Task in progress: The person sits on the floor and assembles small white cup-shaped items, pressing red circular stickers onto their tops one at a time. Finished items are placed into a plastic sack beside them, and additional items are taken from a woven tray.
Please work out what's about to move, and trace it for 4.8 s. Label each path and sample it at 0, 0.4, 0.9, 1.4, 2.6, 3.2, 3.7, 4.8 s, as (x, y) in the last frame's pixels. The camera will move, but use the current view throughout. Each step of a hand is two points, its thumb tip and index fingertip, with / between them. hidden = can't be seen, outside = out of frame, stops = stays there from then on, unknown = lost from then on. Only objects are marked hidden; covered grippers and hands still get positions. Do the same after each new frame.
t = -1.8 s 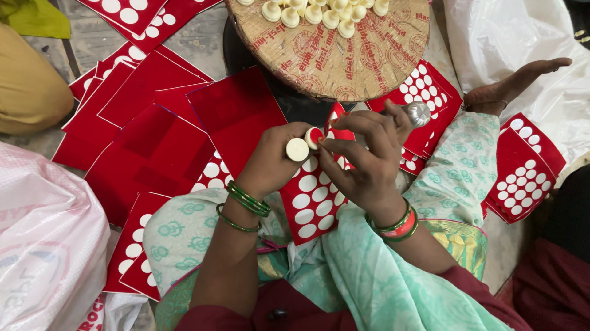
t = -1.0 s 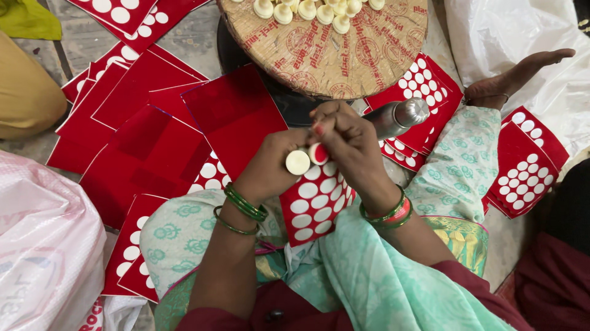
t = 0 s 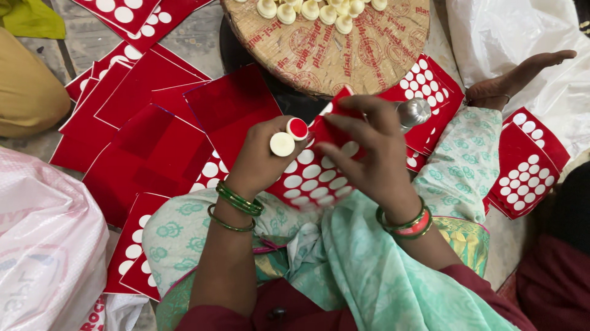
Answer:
red sticker sheet with many white circles: (319, 161) (315, 179) (319, 179) (329, 162) (321, 168) (319, 180) (326, 169) (320, 173)
pair of white chess pieces: (289, 137) (292, 143) (297, 143) (301, 138) (299, 139) (304, 152) (282, 142) hidden
round red sticker: hidden hidden (319, 131) (355, 107) (295, 148) (298, 156) (274, 148) hidden
left hand: (310, 140)/(303, 132) (308, 145)/(312, 133) (302, 147)/(311, 130) (307, 145)/(314, 127) (309, 146)/(313, 127) (315, 150)/(318, 135) (305, 145)/(303, 140) (267, 156)/(236, 117)
right hand: (326, 142)/(336, 116) (320, 149)/(315, 126) (327, 139)/(319, 128) (360, 113)/(360, 106) (313, 172)/(306, 159) (298, 151)/(301, 142) (345, 137)/(347, 126) (351, 143)/(348, 140)

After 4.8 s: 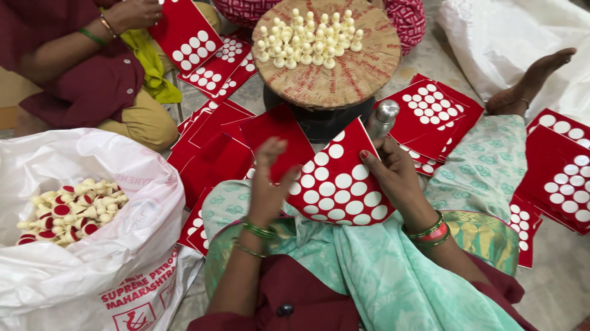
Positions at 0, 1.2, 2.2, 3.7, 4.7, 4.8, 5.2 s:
red sticker sheet with many white circles: (341, 181) (317, 196) (305, 165) (313, 197) (307, 219) (309, 219) (314, 208)
pair of white chess pieces: hidden (360, 44) (267, 189) (273, 201) (277, 201) (279, 202) (287, 211)
round red sticker: hidden hidden hidden hidden hidden (290, 195) (316, 183)
left hand: (296, 167)/(273, 139) (287, 194)/(287, 188) (287, 186)/(284, 175) (290, 200)/(285, 189) (295, 198)/(286, 193) (296, 198)/(287, 192) (303, 205)/(294, 202)
right hand: (364, 154)/(363, 153) (356, 45)/(351, 29) (284, 178)/(275, 176) (315, 168)/(315, 147) (305, 205)/(299, 194) (306, 200)/(301, 194) (322, 186)/(320, 182)

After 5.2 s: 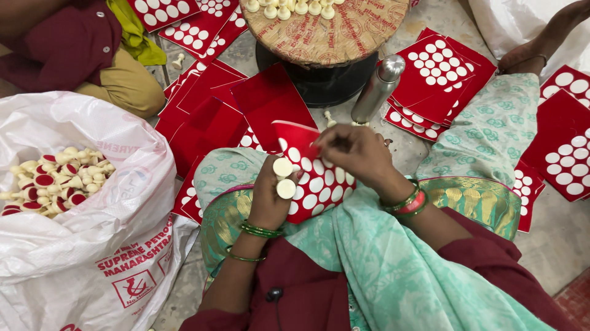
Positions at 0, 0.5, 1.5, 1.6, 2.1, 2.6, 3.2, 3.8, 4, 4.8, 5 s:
red sticker sheet with many white circles: (312, 175) (314, 170) (323, 171) (323, 171) (340, 181) (327, 175) (322, 180) (311, 186) (311, 192) (316, 195) (317, 196)
pair of white chess pieces: (284, 178) (293, 184) (288, 181) (291, 182) (295, 185) (285, 180) (283, 174) (277, 174) (280, 179) (287, 185) (291, 186)
round red sticker: (313, 149) (293, 170) (285, 167) (287, 168) (293, 171) (287, 167) (281, 164) (277, 163) (279, 167) (284, 174) (288, 175)
left hand: (300, 172)/(290, 170) (298, 186)/(294, 168) (297, 181)/(293, 165) (297, 183)/(296, 163) (309, 189)/(307, 170) (304, 177)/(299, 168) (306, 173)/(302, 165) (300, 172)/(297, 167) (300, 175)/(299, 168) (305, 178)/(304, 174) (309, 178)/(306, 176)
right hand: (319, 152)/(317, 148) (300, 181)/(306, 175) (299, 186)/(290, 171) (300, 183)/(290, 170) (295, 182)/(296, 175) (334, 141)/(331, 123) (325, 148)/(320, 130) (308, 180)/(305, 150) (308, 180)/(302, 161) (320, 174)/(314, 170) (324, 172)/(318, 169)

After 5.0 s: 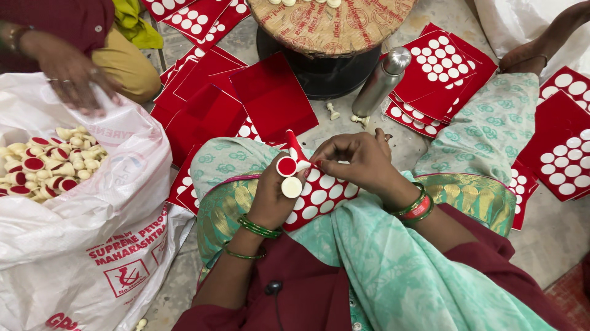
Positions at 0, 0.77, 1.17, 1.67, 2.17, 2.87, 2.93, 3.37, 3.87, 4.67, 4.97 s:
red sticker sheet with many white circles: (315, 188) (318, 172) (318, 170) (314, 174) (316, 174) (329, 175) (330, 170) (338, 145) (316, 143) (335, 108) (352, 105)
pair of white chess pieces: (289, 177) (293, 166) (294, 166) (292, 166) (299, 171) (300, 171) (295, 169) hidden hidden hidden hidden
round red sticker: (287, 166) (289, 155) (291, 156) (288, 156) (296, 160) (301, 160) (299, 158) hidden hidden hidden hidden
round red sticker: (304, 165) (298, 173) (297, 174) (295, 175) (303, 182) (299, 181) (291, 177) hidden hidden hidden hidden
left hand: (308, 170)/(304, 168) (309, 167)/(306, 151) (308, 173)/(308, 152) (305, 169)/(302, 156) (309, 171)/(299, 160) (315, 168)/(312, 159) (307, 167)/(306, 160) (1, 152)/(15, 142) (262, 128)/(286, 126) (307, 146)/(277, 91) (321, 154)/(292, 94)
right hand: (323, 165)/(316, 162) (306, 179)/(306, 178) (303, 185)/(303, 181) (314, 184)/(312, 173) (303, 175)/(306, 181) (342, 147)/(340, 138) (345, 145)/(345, 138) (366, 120)/(367, 119) (351, 115)/(349, 111) (364, 123)/(377, 103) (382, 124)/(398, 104)

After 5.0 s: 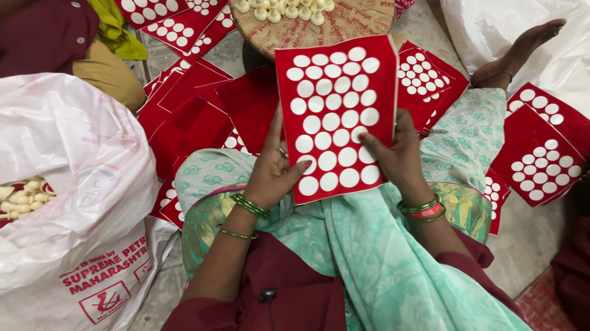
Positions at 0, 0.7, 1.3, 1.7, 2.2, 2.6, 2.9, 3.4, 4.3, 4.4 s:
red sticker sheet with many white circles: (336, 118) (424, 156) (501, 189) stops
red sticker sheet with a cluster of white circles: (417, 78) (417, 78) (417, 78) (417, 78) (417, 78) (417, 78) (411, 77) (478, 80) (328, 164) (322, 163)
left hand: (307, 165)/(278, 107) (307, 195)/(299, 161) (304, 197)/(298, 167) (300, 199)/(295, 170) (292, 196)/(289, 171) (291, 197)/(288, 175) (291, 194)/(289, 174) (296, 187)/(294, 163) (307, 176)/(303, 158) (304, 173)/(308, 164)

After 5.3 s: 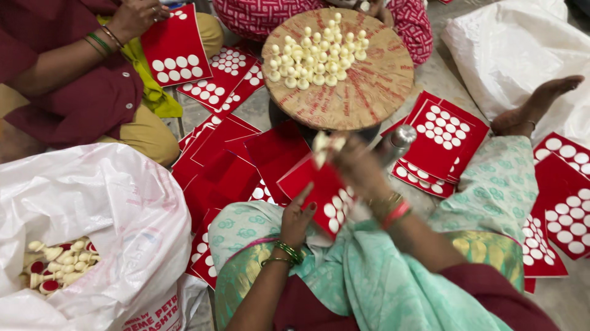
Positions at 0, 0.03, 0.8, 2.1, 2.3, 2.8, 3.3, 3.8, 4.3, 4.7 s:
red sticker sheet with a cluster of white circles: (321, 193) (316, 190) (330, 184) (368, 223) (356, 236) (348, 260) (359, 259) (362, 230) (353, 212) (331, 226)
pair of white chess pieces: (324, 147) (314, 164) (275, 227) (260, 250) (261, 255) (276, 266) (286, 272) (277, 274) (254, 267) (257, 269)
left hand: (318, 200)/(314, 183) (316, 201)/(312, 182) (289, 215)/(293, 191) (297, 226)/(283, 243) (300, 234)/(284, 248) (309, 243)/(292, 256) (316, 252)/(297, 261) (313, 250)/(290, 262) (292, 247)/(276, 259) (290, 265)/(284, 260)
right hand: (333, 150)/(334, 140) (325, 162)/(324, 152) (303, 240)/(294, 222) (315, 243)/(319, 205) (316, 251)/(316, 215) (326, 245)/(322, 233) (333, 241)/(333, 240) (341, 200)/(345, 161) (351, 162)/(356, 150) (322, 177)/(329, 155)

